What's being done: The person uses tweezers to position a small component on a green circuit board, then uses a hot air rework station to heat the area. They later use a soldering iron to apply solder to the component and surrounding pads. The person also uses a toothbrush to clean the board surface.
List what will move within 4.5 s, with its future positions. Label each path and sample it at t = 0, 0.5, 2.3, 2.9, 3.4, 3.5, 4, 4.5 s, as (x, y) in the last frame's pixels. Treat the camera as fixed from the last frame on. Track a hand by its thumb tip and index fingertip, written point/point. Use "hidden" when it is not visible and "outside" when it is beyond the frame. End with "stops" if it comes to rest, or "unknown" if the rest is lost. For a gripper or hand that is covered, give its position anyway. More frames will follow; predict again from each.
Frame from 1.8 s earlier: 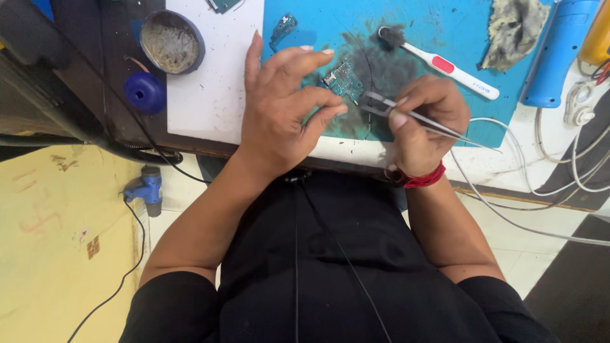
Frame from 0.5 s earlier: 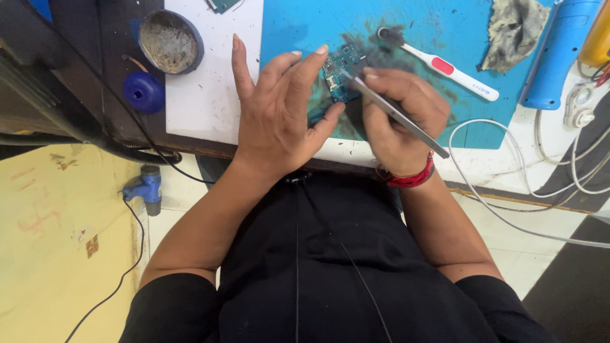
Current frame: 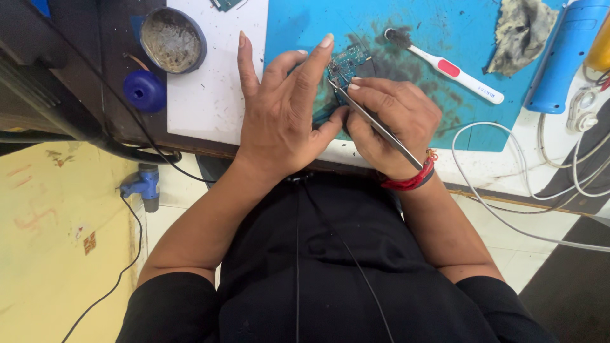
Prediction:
metal tweezers: (376, 124) (374, 123) (373, 120) (463, 101) (432, 100) (430, 103) (399, 102) (390, 101)
right hand: (354, 104)/(353, 89) (353, 103)/(353, 88) (354, 100)/(355, 86) (445, 79)/(457, 61) (413, 90)/(429, 64) (413, 90)/(424, 64) (373, 84)/(382, 70) (365, 85)/(373, 73)

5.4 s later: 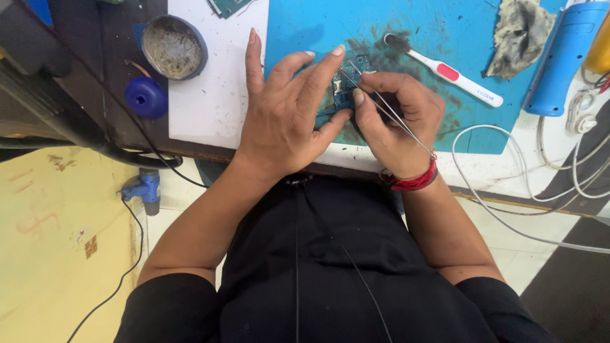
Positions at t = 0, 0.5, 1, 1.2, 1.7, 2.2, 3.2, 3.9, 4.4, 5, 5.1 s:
metal tweezers: (387, 110) (386, 110) (391, 111) (402, 104) (399, 109) (393, 107) stops
right hand: (360, 94)/(367, 80) (359, 94)/(367, 80) (367, 93)/(373, 79) (377, 87)/(388, 72) (373, 92)/(387, 85) (366, 89)/(380, 82) stops

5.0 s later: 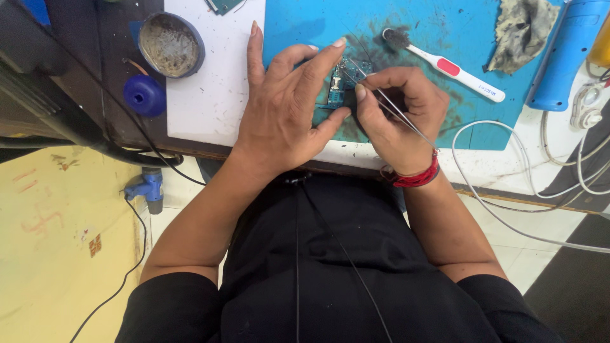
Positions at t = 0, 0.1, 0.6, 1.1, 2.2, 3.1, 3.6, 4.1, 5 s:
metal tweezers: (388, 103) (388, 102) (389, 102) (389, 104) (392, 126) (371, 110) (374, 92) (388, 90) (280, 112)
green circuit board: (347, 82) (348, 81) (348, 82) (348, 82) (349, 80) (338, 63) (337, 66) (343, 56) (354, 70)
black and yellow hot air gun: (26, 42) (26, 42) (26, 42) (26, 42) (26, 42) (26, 42) (26, 42) (38, 62) (290, 106)
left hand: (345, 115)/(334, 45) (348, 114)/(333, 46) (343, 116)/(335, 46) (344, 116)/(335, 46) (342, 120)/(335, 111) (329, 106)/(314, 115) (243, 135)/(225, 128) (105, 112)/(75, 99) (297, 241)/(284, 198)
right hand: (362, 88)/(374, 83) (362, 87)/(374, 82) (364, 88)/(375, 84) (364, 89)/(374, 86) (362, 119)/(373, 111) (350, 98)/(352, 86) (333, 101)/(362, 59) (361, 88)/(375, 66) (265, 164)/(252, 141)

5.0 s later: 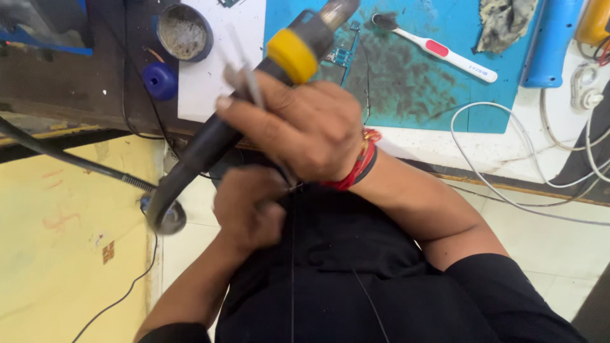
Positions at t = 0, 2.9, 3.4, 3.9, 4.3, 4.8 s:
metal tweezers: (248, 71) (386, 86) stops
right hand: (239, 125)/(222, 97) (361, 81)/(374, 72) stops

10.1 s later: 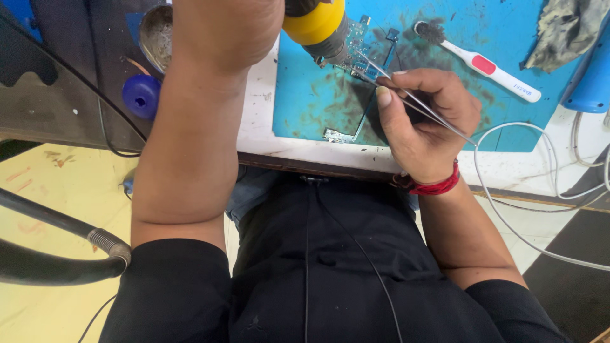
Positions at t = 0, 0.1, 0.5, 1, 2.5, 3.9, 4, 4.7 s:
right hand: (386, 90)/(400, 83) (386, 89)/(400, 83) (383, 89)/(399, 84) (384, 88)/(400, 83) (386, 89)/(401, 84) (387, 88)/(403, 82) (387, 85)/(402, 80) (391, 73)/(404, 65)

